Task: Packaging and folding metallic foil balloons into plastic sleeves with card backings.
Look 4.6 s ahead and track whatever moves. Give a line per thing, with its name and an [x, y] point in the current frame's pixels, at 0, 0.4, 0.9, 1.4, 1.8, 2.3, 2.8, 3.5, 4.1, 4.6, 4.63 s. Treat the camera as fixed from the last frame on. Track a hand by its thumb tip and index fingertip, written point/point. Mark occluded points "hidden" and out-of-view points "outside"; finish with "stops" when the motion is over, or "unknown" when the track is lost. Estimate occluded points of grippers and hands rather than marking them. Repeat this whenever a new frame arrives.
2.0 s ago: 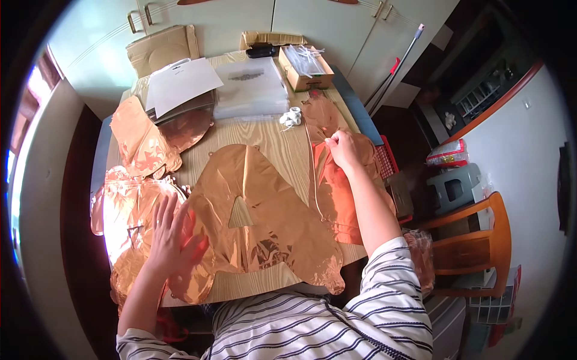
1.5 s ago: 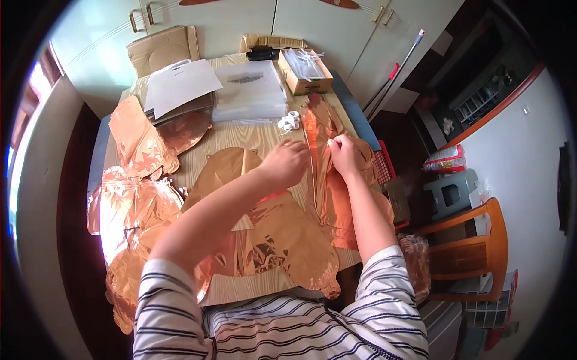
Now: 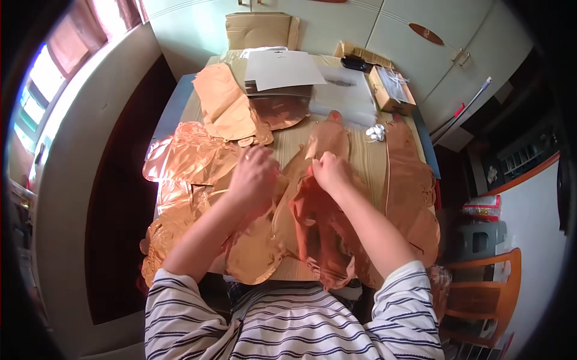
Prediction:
rose-gold foil balloon with red valve: [323, 211] [312, 204] [313, 205] [313, 205] [313, 205] [313, 205] [313, 205] [313, 205] hidden hidden hidden
rose-gold shaped foil balloon: [225, 103] [225, 103] [223, 98] [224, 103] [221, 98] [223, 98] [208, 86] [324, 186] [327, 201] [331, 217] [332, 218]
left hand: [274, 177]/[276, 163] [261, 146]/[264, 141] [255, 126]/[255, 125] [258, 145]/[266, 141] [252, 134]/[251, 130] [251, 126]/[253, 100] [169, 42]/[170, 39] [296, 160]/[318, 133] [309, 267]/[310, 245] [290, 255]/[297, 239] [287, 252]/[294, 237]
right hand: [316, 161]/[322, 162] [320, 171]/[322, 157] [277, 138]/[274, 132] [273, 136]/[270, 131] [269, 138]/[268, 132] [261, 139]/[258, 134] [257, 141]/[260, 133] [335, 139]/[331, 127] [357, 259]/[356, 246] [346, 277]/[345, 265] [346, 277]/[345, 265]

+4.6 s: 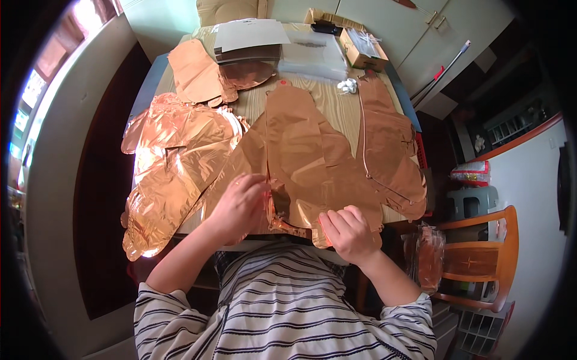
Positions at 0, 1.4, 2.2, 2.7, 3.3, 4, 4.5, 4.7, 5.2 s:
left hand: [264, 203]/[269, 186] [277, 191]/[282, 175] [279, 187]/[283, 170] [285, 194]/[288, 169] [298, 186]/[302, 161] unknown
right hand: [329, 228]/[326, 214] [325, 242]/[324, 234] [326, 245]/[322, 236] [325, 282]/[336, 277] [347, 234]/[338, 239] [354, 228]/[344, 235] [357, 227]/[347, 235] [356, 227]/[349, 233] [315, 236]/[316, 227]

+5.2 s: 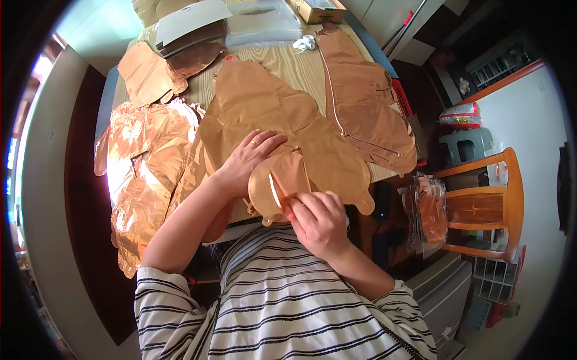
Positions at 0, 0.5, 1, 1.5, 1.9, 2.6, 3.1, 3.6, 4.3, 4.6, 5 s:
rose-gold shaped foil balloon: [275, 139] [280, 141] [285, 142] [284, 145] [288, 143] [287, 142] [287, 144] [287, 142] [273, 142] stops
left hand: [274, 180]/[290, 147] [278, 167]/[293, 151] [279, 164]/[291, 148] [276, 181]/[279, 146] unknown
right hand: [295, 212]/[294, 203] [308, 227]/[327, 201] [329, 194]/[320, 197] [325, 205]/[320, 203] [351, 183]/[338, 187] [348, 187]/[347, 181] [349, 183]/[345, 181] [347, 180]/[352, 187] [327, 187]/[325, 171] [309, 193]/[305, 166] [312, 189]/[313, 159]

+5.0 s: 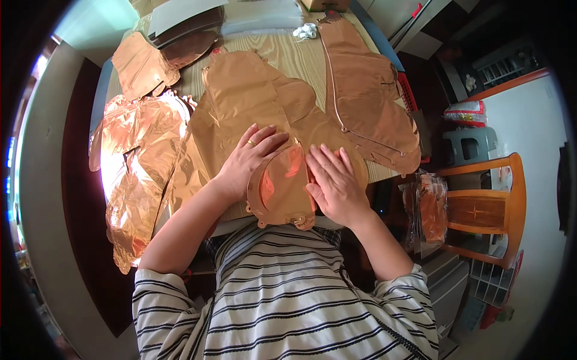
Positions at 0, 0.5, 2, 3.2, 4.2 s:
left hand: [276, 192]/[289, 142] [274, 185]/[288, 142] [289, 173]/[300, 153] [275, 136]/[272, 115] [245, 123]/[245, 108]
right hand: [308, 188]/[310, 156] [301, 194]/[303, 157] [316, 202]/[312, 189] [277, 94]/[274, 92] [280, 112]/[271, 89]

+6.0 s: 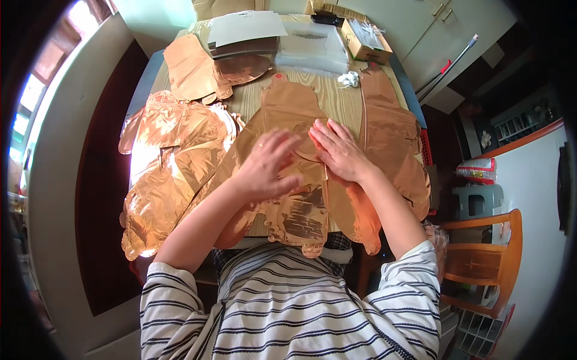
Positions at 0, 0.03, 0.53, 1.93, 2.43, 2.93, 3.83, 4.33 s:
left hand: [299, 175]/[294, 136] [297, 166]/[289, 128] [275, 115]/[268, 87] [273, 110]/[266, 79] [275, 108]/[269, 79] [282, 142]/[284, 119] [285, 138]/[286, 114] [292, 165]/[286, 128]

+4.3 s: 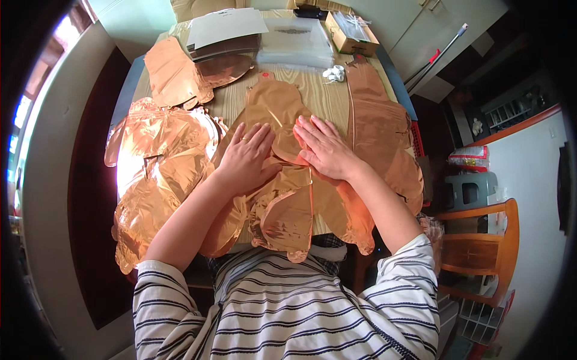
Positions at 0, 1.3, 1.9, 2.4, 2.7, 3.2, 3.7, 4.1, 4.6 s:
rose-gold letter A foil balloon: [234, 202] [234, 202] [234, 202] [234, 202] [326, 186] [283, 177] [282, 174] stops
left hand: [279, 167]/[271, 129] [288, 160]/[294, 142] [297, 150]/[303, 132] [305, 167]/[303, 130] [296, 196]/[297, 151] [279, 189]/[292, 148] [273, 180]/[284, 146] [262, 167]/[258, 137] [261, 165]/[259, 135]
right hand: [302, 153]/[297, 125] [303, 168]/[300, 139] [307, 174]/[303, 149] [377, 229]/[380, 241] [365, 231]/[369, 242] [289, 253]/[292, 241] [302, 169]/[309, 140] [301, 162]/[307, 132] [304, 152]/[311, 125]

